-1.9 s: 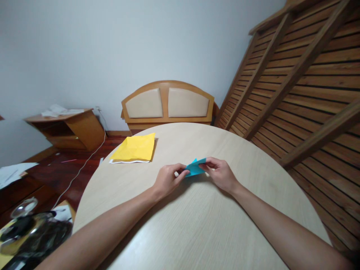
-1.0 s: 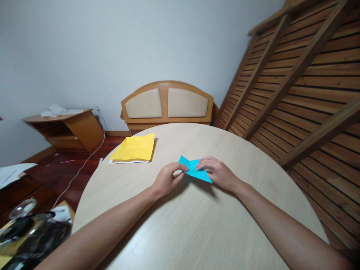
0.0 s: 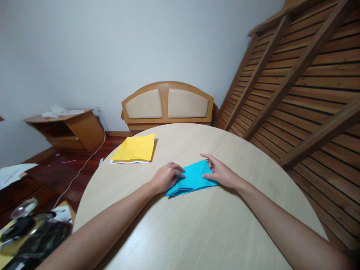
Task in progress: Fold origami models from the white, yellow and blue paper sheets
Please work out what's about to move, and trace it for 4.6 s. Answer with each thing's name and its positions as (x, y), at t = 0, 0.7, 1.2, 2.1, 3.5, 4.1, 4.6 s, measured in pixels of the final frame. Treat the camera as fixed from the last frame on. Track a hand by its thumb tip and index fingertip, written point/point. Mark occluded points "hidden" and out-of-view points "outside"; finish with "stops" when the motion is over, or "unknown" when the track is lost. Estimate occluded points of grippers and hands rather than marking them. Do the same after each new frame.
left hand: (178, 176)/(186, 179) (185, 181)/(190, 171) (181, 177)/(187, 170) (187, 179)/(189, 170) (186, 180)/(181, 163) (187, 183)/(191, 173) (187, 188)/(191, 174)
right hand: (202, 176)/(199, 156) (204, 181)/(193, 179) (196, 178)/(189, 176) (189, 182)/(189, 167) (194, 183)/(193, 167) (198, 178)/(192, 172) (197, 178)/(192, 174)

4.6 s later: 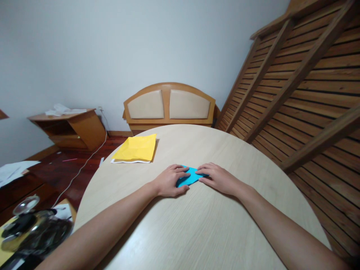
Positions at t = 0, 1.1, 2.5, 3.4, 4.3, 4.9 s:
blue folded paper sheet: (191, 177) (190, 173) (191, 170) (197, 161) stops
left hand: (188, 189)/(192, 175) (183, 178)/(191, 174) (184, 169)/(184, 157) (184, 165)/(185, 165) stops
right hand: (198, 179)/(193, 175) (196, 178)/(191, 176) (197, 168)/(195, 169) (203, 159)/(202, 159) (205, 161)/(205, 160) (201, 159)/(200, 163)

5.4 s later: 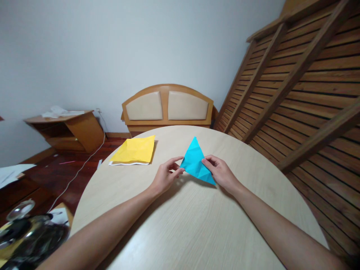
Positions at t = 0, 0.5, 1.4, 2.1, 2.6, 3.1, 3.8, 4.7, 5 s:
blue folded paper sheet: (196, 163) (196, 164) (196, 166) (195, 176) (195, 181) (195, 179) (192, 182) (193, 184) (194, 185)
left hand: (186, 169)/(185, 158) (185, 169)/(186, 163) (184, 169)/(182, 167) (185, 165)/(185, 165) (185, 168)/(184, 165) (185, 166)/(181, 168) (186, 169)/(187, 169) (189, 171)/(186, 177) (186, 169)/(183, 180)
right hand: (201, 159)/(200, 163) (201, 160)/(200, 163) (200, 165)/(197, 163) (203, 172)/(197, 171) (204, 173)/(197, 174) (202, 162)/(198, 155) (193, 175)/(189, 165) (193, 173)/(191, 169) (193, 174)/(191, 170)

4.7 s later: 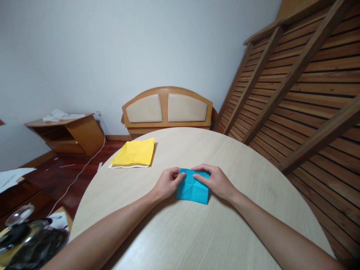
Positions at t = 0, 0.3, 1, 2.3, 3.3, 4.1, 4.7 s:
blue folded paper sheet: (193, 187) (194, 187) (194, 185) (186, 173) (192, 171) (197, 172) (196, 172)
left hand: (188, 174)/(186, 179) (186, 171)/(183, 182) (186, 170)/(186, 179) (179, 163)/(179, 165) (185, 166)/(180, 170) (191, 173)/(184, 176) (189, 171)/(182, 175)
right hand: (193, 175)/(191, 171) (193, 176)/(191, 172) (193, 172)/(196, 164) (195, 169)/(197, 169) (203, 158)/(196, 161) (205, 155)/(201, 158) (202, 159)/(203, 163)

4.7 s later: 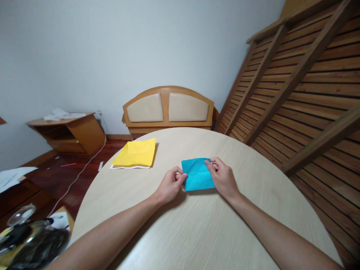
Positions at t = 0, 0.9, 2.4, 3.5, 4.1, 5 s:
blue folded paper sheet: (198, 174) (192, 170) (190, 183) (192, 180) (195, 181) (193, 187)
left hand: (192, 174)/(184, 177) (187, 170)/(179, 175) (181, 177)/(182, 172) (192, 189)/(191, 183) (193, 199)/(195, 186) (190, 187)/(193, 180)
right hand: (205, 161)/(206, 165) (199, 169)/(199, 165) (190, 197)/(187, 185) (202, 194)/(193, 180) (201, 191)/(195, 181) (198, 180)/(192, 183)

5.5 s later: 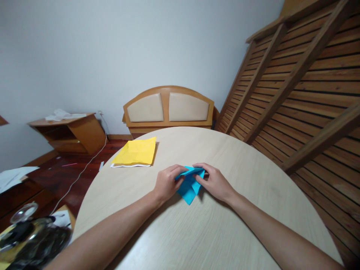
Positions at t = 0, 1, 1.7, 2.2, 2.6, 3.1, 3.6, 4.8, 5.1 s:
blue folded paper sheet: (190, 184) (190, 186) (190, 187) (191, 185) (191, 185) (191, 186) (189, 179) (192, 176) (191, 177)
left hand: (183, 175)/(189, 172) (183, 178)/(184, 171) (186, 185)/(192, 180) (182, 184)/(184, 186) unknown
right hand: (196, 175)/(191, 168) (196, 177)/(195, 176) (194, 185)/(188, 175) (196, 182)/(189, 177) (197, 182)/(189, 178) (195, 184)/(189, 180) (196, 190)/(188, 182) (202, 173)/(194, 173) (200, 177)/(193, 176)

